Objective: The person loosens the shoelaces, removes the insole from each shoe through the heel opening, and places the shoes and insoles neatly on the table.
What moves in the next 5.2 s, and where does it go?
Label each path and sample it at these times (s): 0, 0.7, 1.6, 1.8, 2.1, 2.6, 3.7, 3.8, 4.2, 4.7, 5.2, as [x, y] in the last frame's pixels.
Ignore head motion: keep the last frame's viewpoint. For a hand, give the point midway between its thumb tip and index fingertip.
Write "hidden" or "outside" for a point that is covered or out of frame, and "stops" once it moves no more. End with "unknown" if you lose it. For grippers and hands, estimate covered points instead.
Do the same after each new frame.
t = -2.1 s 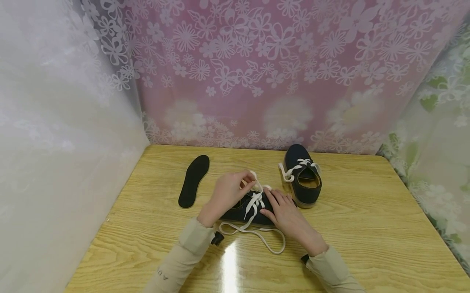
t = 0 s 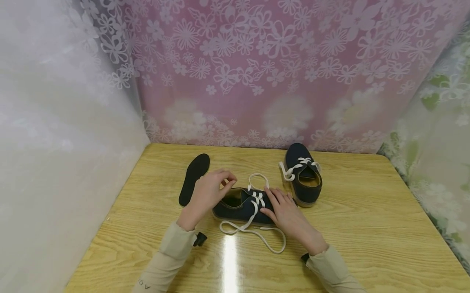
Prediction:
black insole: hidden hidden hidden hidden hidden hidden [229, 196] [230, 197] [231, 198] [228, 199] [216, 189]
left hand: [241, 183] [242, 196] [242, 198] [243, 198] [244, 198] [241, 198] [231, 180] [234, 184] [239, 197] [235, 200] [213, 186]

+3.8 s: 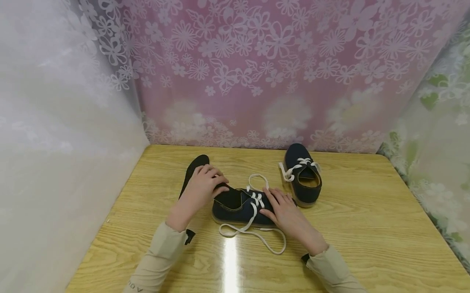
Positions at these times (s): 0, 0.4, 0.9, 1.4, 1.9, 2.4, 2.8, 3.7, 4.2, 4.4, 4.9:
black insole: [230, 198] [230, 198] [228, 199] [216, 190] [208, 181] [201, 169] [213, 179] [215, 186] [209, 182] stops
left hand: [233, 185] [239, 198] [234, 201] [213, 188] [206, 179] [205, 170] [217, 182] [219, 193] [214, 189] [215, 188] [221, 185]

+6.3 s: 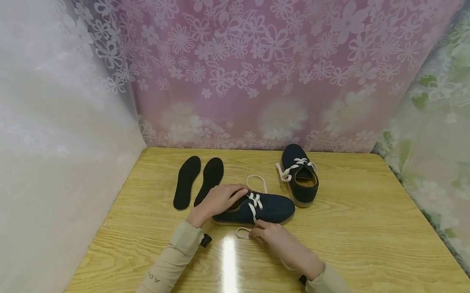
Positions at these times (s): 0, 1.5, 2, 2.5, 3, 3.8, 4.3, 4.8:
navy sneaker with white laces: [252, 210] [258, 220] stops
left hand: [253, 191] [249, 209] [248, 210] [245, 212] [244, 195] [247, 205] [254, 209] [253, 205]
right hand: [258, 236] [283, 215] [284, 230] [288, 241] [291, 233] [276, 209] stops

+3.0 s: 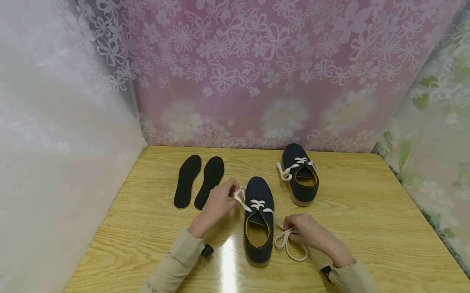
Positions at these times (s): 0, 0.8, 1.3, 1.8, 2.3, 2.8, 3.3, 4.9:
navy sneaker with white laces: [258, 220] [259, 219] [259, 220] [258, 218] [262, 207] [272, 198] [304, 188] [339, 207]
left hand: [245, 194] [248, 204] [255, 208] [254, 204] [259, 194] [270, 185] [301, 175] [338, 197]
right hand: [292, 232] [277, 208] [275, 210] [274, 208] [276, 196] [287, 187] [322, 177] [357, 194]

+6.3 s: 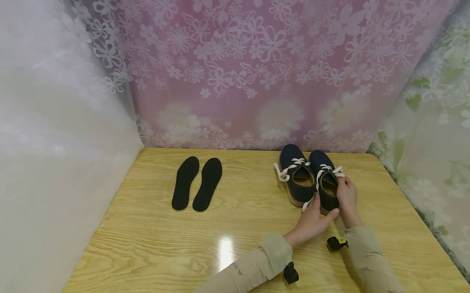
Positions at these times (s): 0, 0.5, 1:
left hand: [330, 199] [331, 210] unknown

